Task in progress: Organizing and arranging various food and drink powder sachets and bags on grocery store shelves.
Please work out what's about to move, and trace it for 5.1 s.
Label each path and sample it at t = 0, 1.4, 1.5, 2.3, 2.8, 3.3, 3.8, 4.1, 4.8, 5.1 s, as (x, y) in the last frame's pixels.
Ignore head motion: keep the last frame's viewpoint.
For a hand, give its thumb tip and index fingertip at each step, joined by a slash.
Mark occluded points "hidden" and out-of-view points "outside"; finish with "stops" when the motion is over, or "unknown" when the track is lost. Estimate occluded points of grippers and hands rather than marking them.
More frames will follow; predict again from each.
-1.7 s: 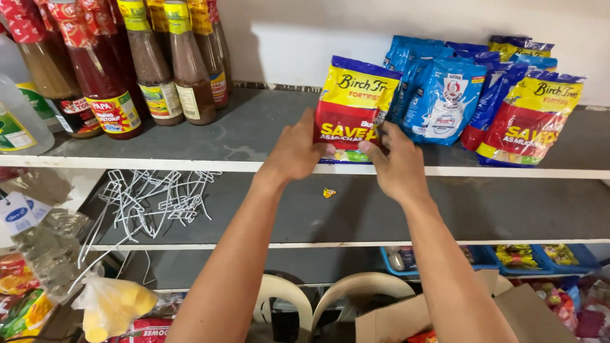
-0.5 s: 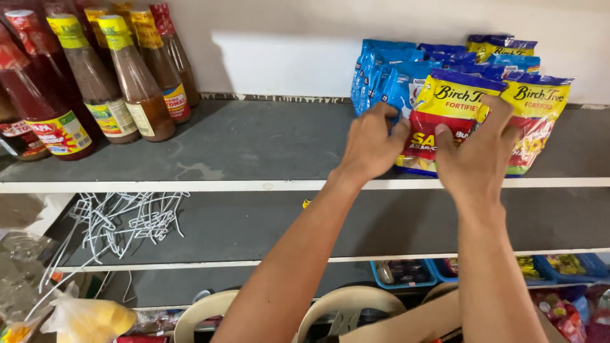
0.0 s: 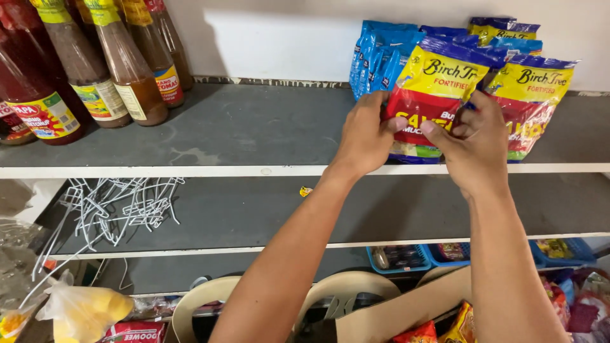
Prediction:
yellow and red Birch Tree milk bag (SAVE label): (437, 101) (431, 102) (431, 103) (221, 71) (200, 45) (175, 45) (175, 45) (198, 41) (219, 43) (217, 44)
left hand: (401, 119)/(389, 97) (414, 139)/(388, 107) (407, 140)/(387, 109) (206, 104)/(187, 84) (221, 115)/(212, 72) (234, 73)/(227, 40) (241, 95)/(217, 78) (208, 106)/(192, 80) (223, 109)/(204, 78) (225, 99)/(211, 76)
right hand: (422, 126)/(451, 95) (416, 123)/(447, 111) (415, 124)/(449, 109) (233, 108)/(261, 84) (223, 71)/(235, 54) (241, 61)/(263, 50) (285, 93)/(271, 87) (225, 80)/(242, 66) (235, 80)/(259, 56) (236, 71)/(261, 44)

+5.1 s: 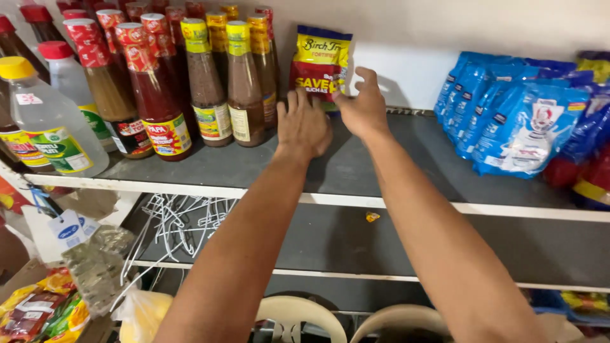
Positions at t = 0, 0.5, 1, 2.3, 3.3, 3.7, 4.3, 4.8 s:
yellow and red Birch Tree milk bag (SAVE label): (320, 69) (333, 71) stops
yellow and red Birch Tree milk bag (SAVE label): (597, 170) (597, 170) outside (322, 101) (313, 65) (309, 76) stops
dark blue Bear Brand Adult Plus bag: (578, 138) (578, 138) (578, 138) (578, 138) (578, 138) (578, 138) (578, 138) outside
left hand: (325, 121)/(312, 99) (584, 208)/(588, 154) outside (300, 124)/(285, 100) (310, 101)/(269, 69) (399, 116)/(382, 70) (556, 173)/(559, 141) outside/(573, 124)
right hand: (336, 93)/(362, 68) outside/(545, 167) outside (332, 133)/(352, 108) (316, 110)/(352, 66) (375, 90)/(360, 86) outside outside

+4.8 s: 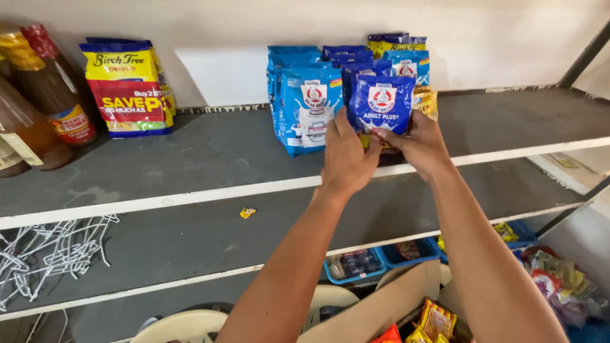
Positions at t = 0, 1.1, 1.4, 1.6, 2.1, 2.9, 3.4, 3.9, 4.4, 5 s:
dark blue Bear Brand Adult Plus bag: (379, 114) (324, 120) (318, 120) (315, 119) (297, 123) stops
yellow Energen sachets: (425, 105) (425, 105) (425, 105) (425, 105) (420, 115) (480, 109) (491, 114) stops
light blue Bear Brand milk bag: (408, 69) (408, 69) (408, 69) (408, 69) (408, 69) (408, 69) (408, 69) (416, 90) (493, 89) (371, 140)
left hand: (376, 140)/(342, 103) (316, 158)/(290, 119) (311, 156)/(286, 120) (313, 155)/(289, 119) (417, 140)/(414, 123) (419, 128)/(414, 116) (424, 118)/(408, 89) (424, 121)/(406, 88) (541, 95)/(486, 82) (391, 156)/(359, 130)
right hand: (382, 130)/(392, 115) (330, 139)/(350, 135) (330, 144)/(348, 136) (341, 149)/(351, 137) (425, 107)/(446, 95) (470, 117)/(469, 105) (446, 103)/(471, 76) (429, 108)/(437, 99) (517, 102)/(503, 83) (388, 225)/(405, 126)

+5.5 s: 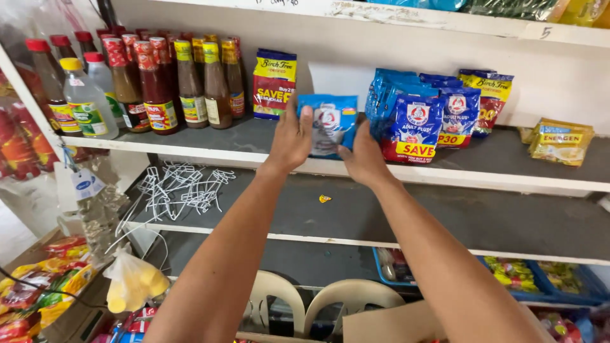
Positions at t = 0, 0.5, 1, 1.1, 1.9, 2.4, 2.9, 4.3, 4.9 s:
light blue Bear Brand milk bag: (327, 124) (330, 112) (332, 92) (330, 93) (328, 81) (318, 81) stops
yellow and red Birch Tree milk bag (30.00 label): (487, 100) (487, 100) (487, 100) (487, 100) (487, 100) (487, 100) (487, 100) (519, 89) (549, 89)
left hand: (310, 110)/(295, 93) (307, 132)/(300, 122) (318, 124)/(311, 99) (320, 117)/(315, 96) (331, 101)/(329, 89) (377, 121)/(375, 113) (511, 136)/(504, 124) (539, 101)/(490, 93) (538, 92)/(503, 83)
right hand: (338, 147)/(361, 119) (332, 136)/(345, 119) (335, 112)/(345, 101) (337, 111)/(342, 101) (339, 101)/(340, 98) (409, 116)/(415, 107) (511, 135)/(509, 127) (514, 109)/(515, 109) (530, 108)/(544, 84)

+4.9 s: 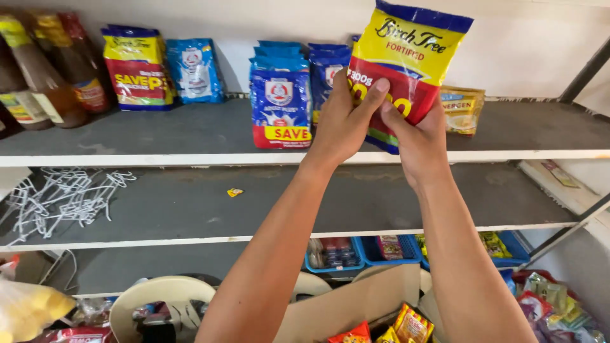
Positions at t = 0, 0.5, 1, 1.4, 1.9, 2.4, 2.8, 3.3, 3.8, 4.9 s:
yellow and red Birch Tree milk bag (30.00 label): (402, 78) (212, 80) (191, 101) (214, 80) (215, 76) (195, 78) stops
yellow and red Birch Tree milk bag (30.00 label): (376, 62) (376, 62) (376, 62) (376, 62) (376, 62) (376, 62) (376, 62) (376, 62) (376, 62) (398, 90)
left hand: (384, 83)/(363, 71) (169, 96)/(166, 77) (166, 130)/(146, 100) (192, 112)/(180, 95) (195, 97)/(184, 68) (197, 124)/(195, 79) (327, 137)/(336, 104) (388, 136)/(382, 125) (388, 128)/(377, 106) (403, 100)/(375, 91)
right hand: (384, 103)/(399, 72) (192, 115)/(203, 87) (178, 125)/(199, 105) (203, 104)/(218, 88) (215, 96)/(234, 82) (223, 84)/(208, 79) (377, 137)/(314, 117) (413, 134)/(418, 120) (394, 125)/(403, 106) (399, 114)/(410, 110)

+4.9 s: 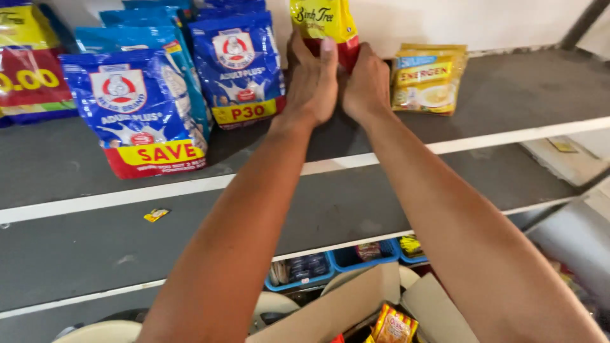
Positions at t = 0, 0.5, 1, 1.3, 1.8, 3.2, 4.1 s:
yellow and red Birch Tree milk bag (30.00 label): (27, 67) (27, 67) (27, 67) (27, 67) (27, 67) outside outside
yellow and red Birch Tree milk bag (30.00 label): (326, 30) (277, 8) outside outside outside outside outside
left hand: (329, 48)/(293, 36) (247, 41)/(267, 45) outside outside outside outside outside
right hand: (336, 70)/(351, 62) (316, 47)/outside outside outside (0, 114)/(20, 69) outside outside

